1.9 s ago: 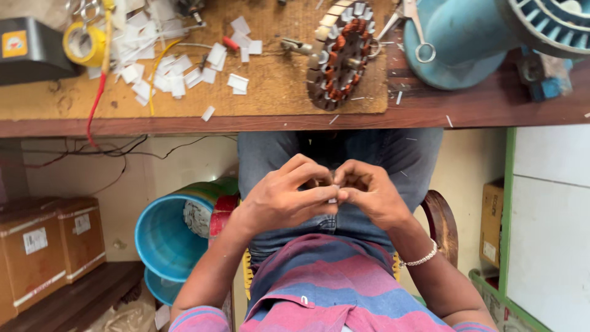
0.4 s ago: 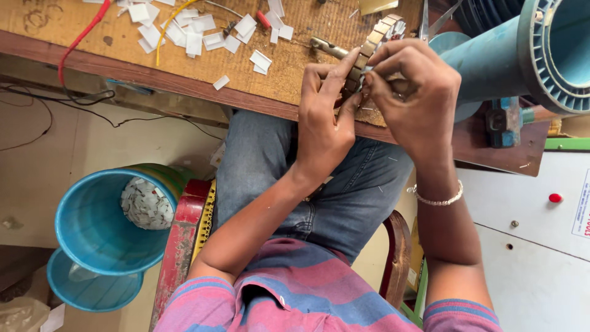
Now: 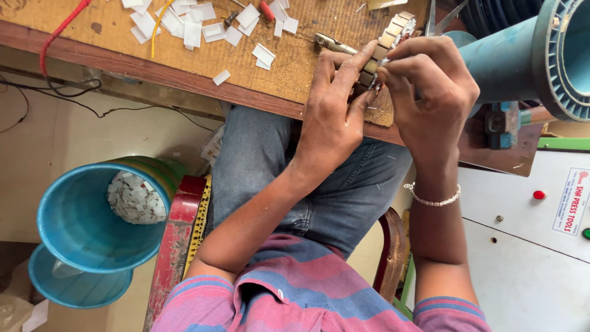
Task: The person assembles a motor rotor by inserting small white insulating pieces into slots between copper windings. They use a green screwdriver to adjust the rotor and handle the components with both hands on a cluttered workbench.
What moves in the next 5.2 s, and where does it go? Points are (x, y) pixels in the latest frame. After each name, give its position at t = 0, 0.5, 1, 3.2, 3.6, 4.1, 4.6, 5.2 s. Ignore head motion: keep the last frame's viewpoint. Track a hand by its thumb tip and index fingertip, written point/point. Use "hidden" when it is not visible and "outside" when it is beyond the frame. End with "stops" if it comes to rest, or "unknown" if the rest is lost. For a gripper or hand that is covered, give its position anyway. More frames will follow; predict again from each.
copper-wound motor rotor with shaft: (385, 52) (382, 51) (382, 54) (421, 61) stops
small white insulating piece: hidden hidden hidden hidden (313, 120) (322, 152) (345, 184) (336, 176)
left hand: (370, 95)/(372, 45) (371, 97)/(369, 42) (367, 99)/(363, 53) outside (307, 105)/(316, 74) (322, 139)/(327, 110) (334, 211)/(357, 194) (347, 187)/(328, 181)
right hand: (382, 67)/(391, 69) (383, 69)/(399, 67) (378, 70)/(388, 66) (433, 71)/(416, 62) (306, 131)/(310, 103) (326, 156)/(326, 140) (353, 186)/(347, 176) (344, 202)/(346, 180)

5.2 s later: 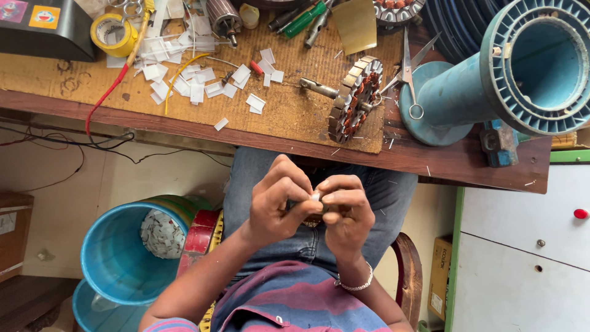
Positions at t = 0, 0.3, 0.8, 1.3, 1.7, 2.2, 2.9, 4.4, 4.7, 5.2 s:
copper-wound motor rotor with shaft: (357, 99) (357, 99) (357, 99) (348, 93) (346, 89) (345, 89) (351, 79) (367, 79) stops
small white insulating piece: (315, 196) (338, 192) (372, 185) (345, 114) (348, 100) (357, 97) hidden hidden hidden hidden
small white insulating piece: hidden hidden hidden hidden hidden hidden hidden (219, 65) (284, 104) (360, 172)
left hand: (323, 205)/(307, 201) (327, 204)/(318, 203) (348, 177)/(338, 153) (345, 130)/(331, 96) (345, 126)/(336, 88) (346, 126)/(330, 89) (338, 122)/(327, 83) (213, 63)/(210, 57) (271, 96)/(272, 78) (364, 180)/(359, 164)
right hand: (324, 219)/(328, 200) (318, 214)/(329, 200) (377, 192)/(378, 193) (348, 111)/(354, 116) (349, 103)/(356, 106) (356, 94)/(366, 92) (325, 110)/(344, 77) (317, 111)/(338, 68) (335, 141)/(338, 118) (359, 177)/(360, 166)

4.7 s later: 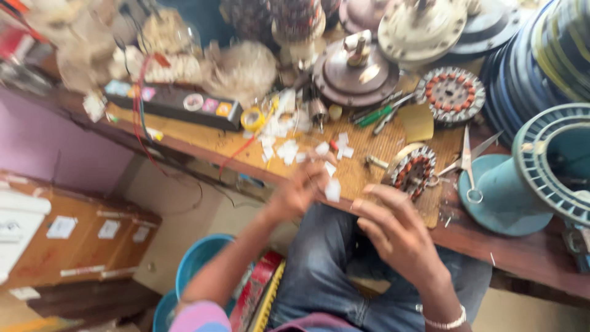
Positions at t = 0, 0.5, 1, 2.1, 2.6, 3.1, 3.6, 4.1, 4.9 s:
small white insulating piece: (332, 189) (392, 256) (380, 257) (381, 238) (389, 195) (393, 185) (396, 185) (396, 183) hidden
left hand: (324, 182)/(327, 171) (390, 262)/(387, 247) (386, 267)/(381, 252) (380, 242)/(367, 232) (388, 210)/(380, 183) (388, 201)/(383, 175) (389, 201)/(381, 170) (389, 199)/(382, 169) (384, 196)/(378, 168)
right hand: (364, 222)/(365, 205) (393, 262)/(396, 253) (381, 267)/(382, 264) (387, 242)/(388, 242) (390, 198)/(396, 197) (392, 189)/(395, 187) (398, 189)/(407, 186) (399, 186)/(406, 182) (376, 180)/(388, 175)

